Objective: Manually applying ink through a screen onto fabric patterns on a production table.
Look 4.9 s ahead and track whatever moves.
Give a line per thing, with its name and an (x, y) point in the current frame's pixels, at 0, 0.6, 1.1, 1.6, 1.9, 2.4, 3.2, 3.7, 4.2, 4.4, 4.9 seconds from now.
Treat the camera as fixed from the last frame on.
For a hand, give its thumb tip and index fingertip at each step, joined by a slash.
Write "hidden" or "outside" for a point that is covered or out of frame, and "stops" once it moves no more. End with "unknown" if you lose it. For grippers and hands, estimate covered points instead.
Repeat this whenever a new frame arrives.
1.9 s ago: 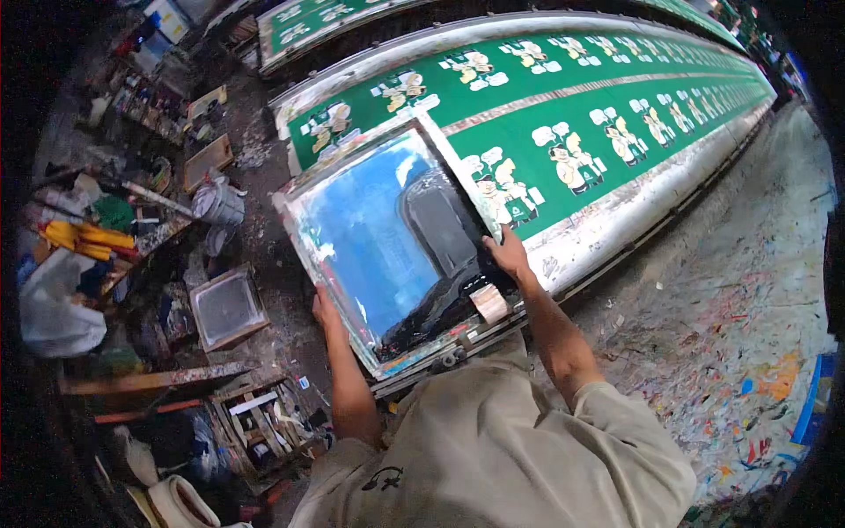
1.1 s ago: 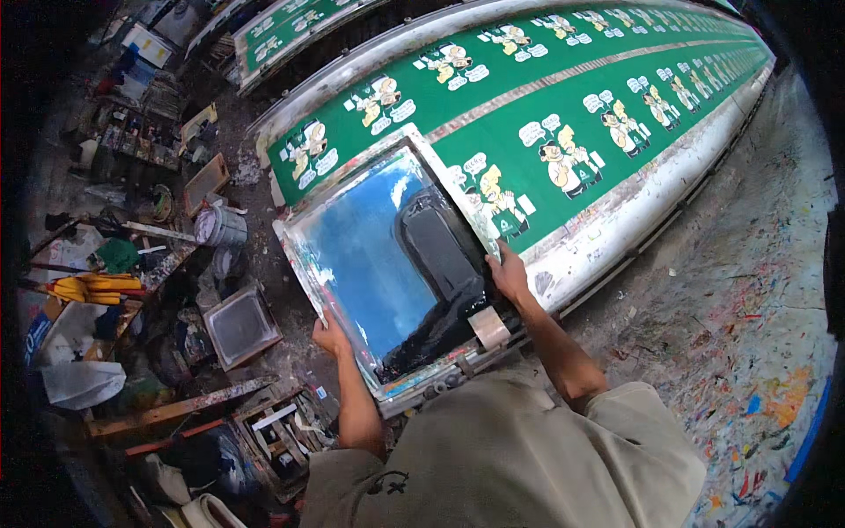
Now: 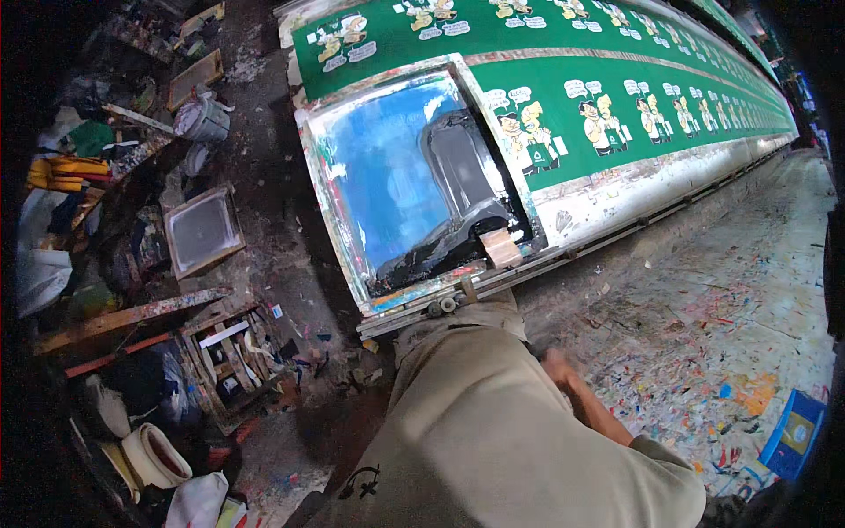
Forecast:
small wooden squeegee: (500, 247) (500, 247) (500, 247) (500, 247) (500, 247) (500, 247) (500, 247) (500, 247) (495, 246) (486, 237) (467, 225)
right hand: (529, 366)/(531, 367) (526, 382)/(525, 379) (528, 383)/(529, 379) (528, 370)/(526, 371) (525, 375)/(522, 375) (523, 371)/(513, 367) (542, 382)/(534, 378) (545, 357)/(540, 354) (508, 268)/(495, 248) (501, 245)/(493, 227) (471, 228)/(475, 224)

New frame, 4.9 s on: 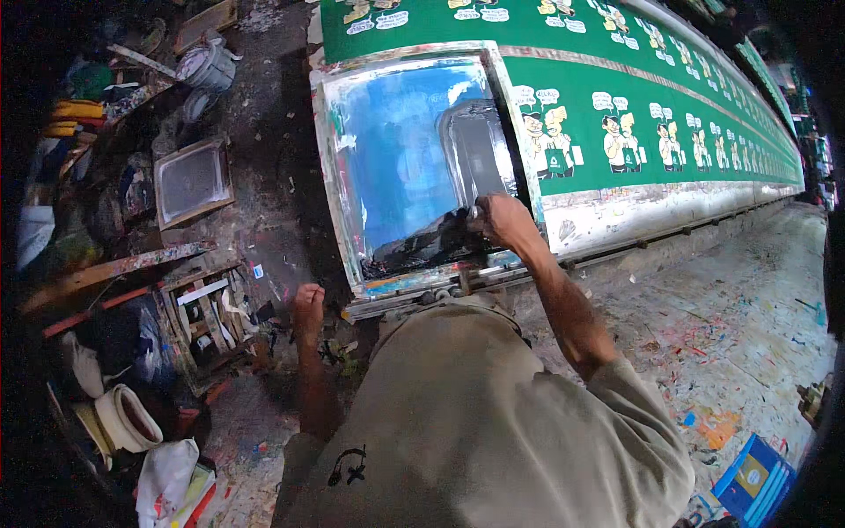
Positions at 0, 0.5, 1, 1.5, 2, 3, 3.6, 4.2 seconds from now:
small wooden squeegee: (478, 215) (512, 214) (510, 239) (514, 221) (517, 223) (517, 220) (472, 244) (500, 239)
left hand: (318, 288)/(319, 288) (326, 351)/(329, 348) (326, 310)/(331, 306) (335, 366)/(337, 363) (335, 311)/(336, 313) (341, 311)/(341, 314) (348, 315)/(348, 317) (347, 303)/(346, 304)
right hand: (481, 219)/(485, 215) (507, 221)/(515, 213) (520, 242)/(511, 229) (532, 226)/(524, 214) (525, 230)/(517, 219) (518, 233)/(517, 218) (489, 243)/(479, 234) (507, 243)/(501, 230)

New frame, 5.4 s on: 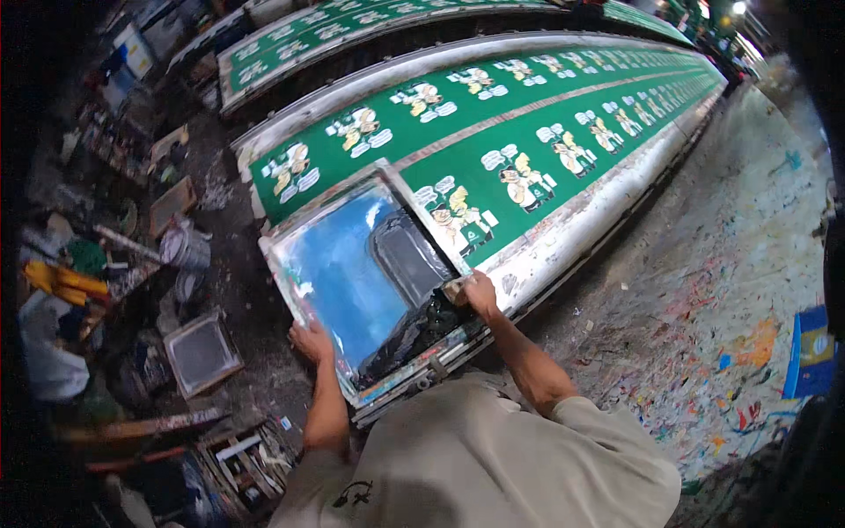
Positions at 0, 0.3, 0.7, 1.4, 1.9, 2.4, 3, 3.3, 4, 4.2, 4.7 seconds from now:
left hand: (312, 320)/(298, 321) (316, 327)/(302, 328) (315, 324)/(304, 330) (315, 330)/(302, 337) (320, 332)/(309, 338) (321, 331)/(309, 336) (323, 329)/(309, 331) (322, 331)/(311, 332) stops
right hand: (467, 281)/(473, 269) (468, 282)/(468, 276) (468, 283)/(466, 272) (467, 289)/(468, 272) (468, 288)/(466, 274) (466, 288)/(463, 278) (465, 286)/(461, 280) (465, 285)/(459, 280) (467, 282)/(462, 275) stops

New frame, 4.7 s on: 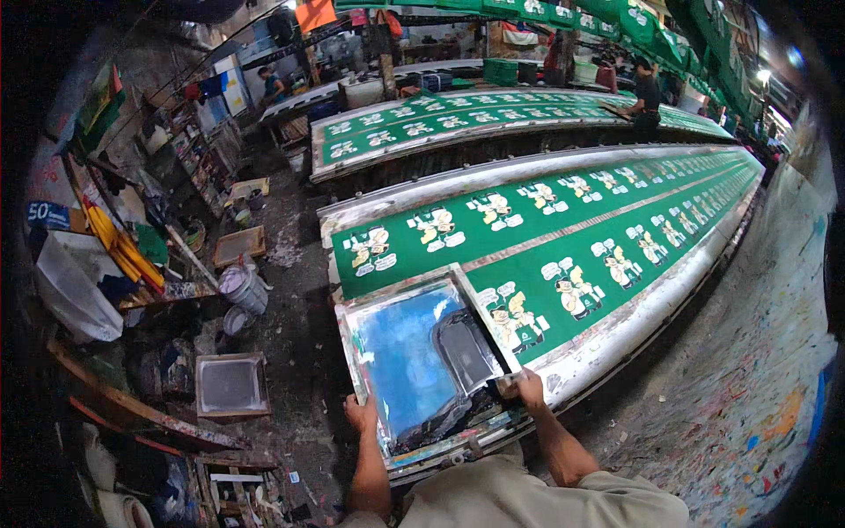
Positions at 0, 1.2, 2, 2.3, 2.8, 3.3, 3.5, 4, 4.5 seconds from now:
small wooden squeegee: (510, 385) (505, 379) (490, 384) (499, 383) (511, 386) (499, 393) (501, 395) (498, 384) (476, 400)
right hand: (514, 377)/(516, 367) (507, 386)/(507, 382) (498, 387)/(496, 381) (503, 390)/(501, 383) (522, 387)/(508, 379) (510, 396)/(510, 389) (506, 399)/(507, 390) (505, 389)/(502, 383) (489, 401)/(483, 393)

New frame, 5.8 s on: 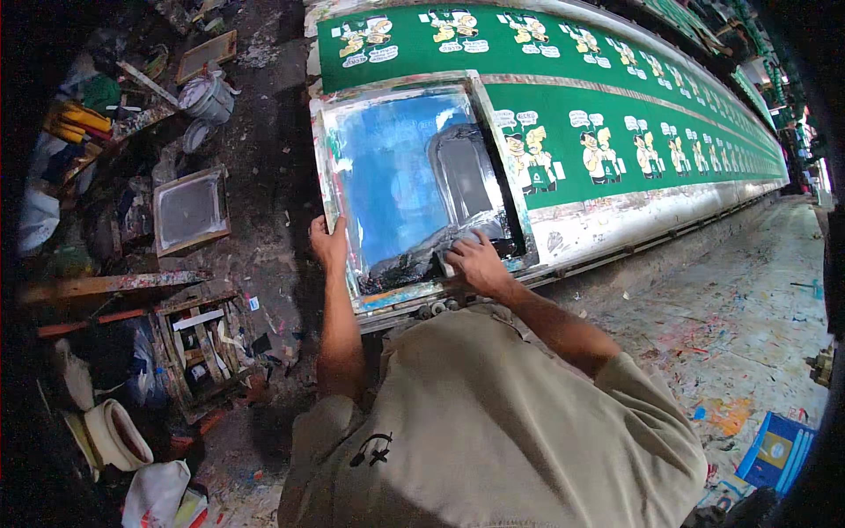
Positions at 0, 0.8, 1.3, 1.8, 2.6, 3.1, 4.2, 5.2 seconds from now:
blue mesh printing screen frame: (419, 187) (419, 187) (419, 187) (414, 184) (413, 183) (413, 186) (484, 158) (510, 169)
small wooden squeegee: (448, 263) (438, 263) (503, 232) (516, 218) (511, 231) (486, 263) (572, 193) (584, 213)
left hand: (342, 216)/(329, 215) (342, 214)/(330, 213) (341, 215)/(329, 216) (338, 198)/(318, 201) (337, 203)/(319, 201) (344, 237)/(328, 236) (425, 196)/(400, 187) (445, 212)/(422, 207)
right hand: (463, 262)/(451, 253) (450, 273)/(437, 257) (507, 239)/(497, 233) (516, 225)/(516, 211) (514, 227)/(513, 217) (492, 259)/(488, 246) (577, 189)/(567, 187) (589, 217)/(590, 199)

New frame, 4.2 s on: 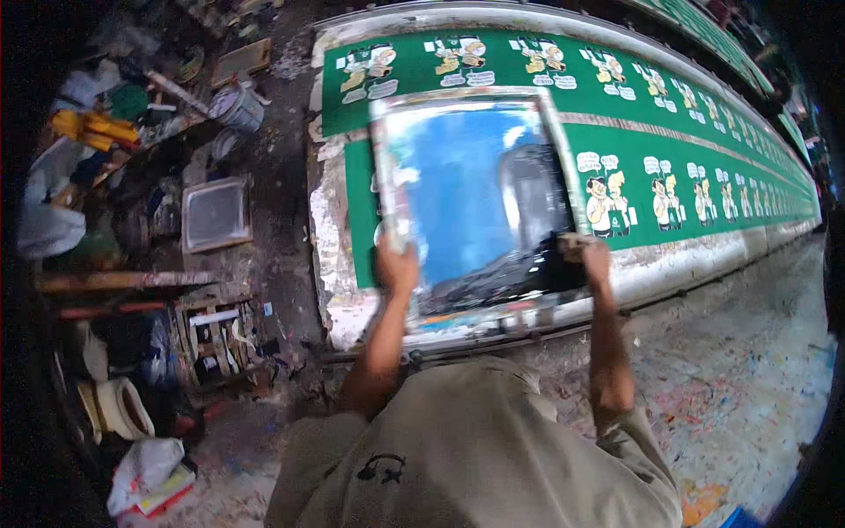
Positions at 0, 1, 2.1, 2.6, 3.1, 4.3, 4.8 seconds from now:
blue mesh printing screen frame: (478, 206) (506, 217) (501, 219) (574, 197) (592, 207) (607, 204) (654, 201)
small wooden squeegee: (573, 246) (586, 267) (562, 274) (638, 235) (644, 255) (657, 244) (689, 244)
left hand: (412, 243)/(389, 230) (432, 259)/(410, 251) (430, 264)/(415, 256) (510, 230)/(488, 219) (539, 243)/(521, 234) (556, 235)/(541, 230) (621, 233)/(606, 225)
right hand: (579, 242)/(569, 239) (590, 272)/(595, 252) (571, 274)/(563, 262) (639, 231)/(631, 227) (649, 258)/(651, 240) (663, 242)/(657, 240) (696, 240)/(689, 236)

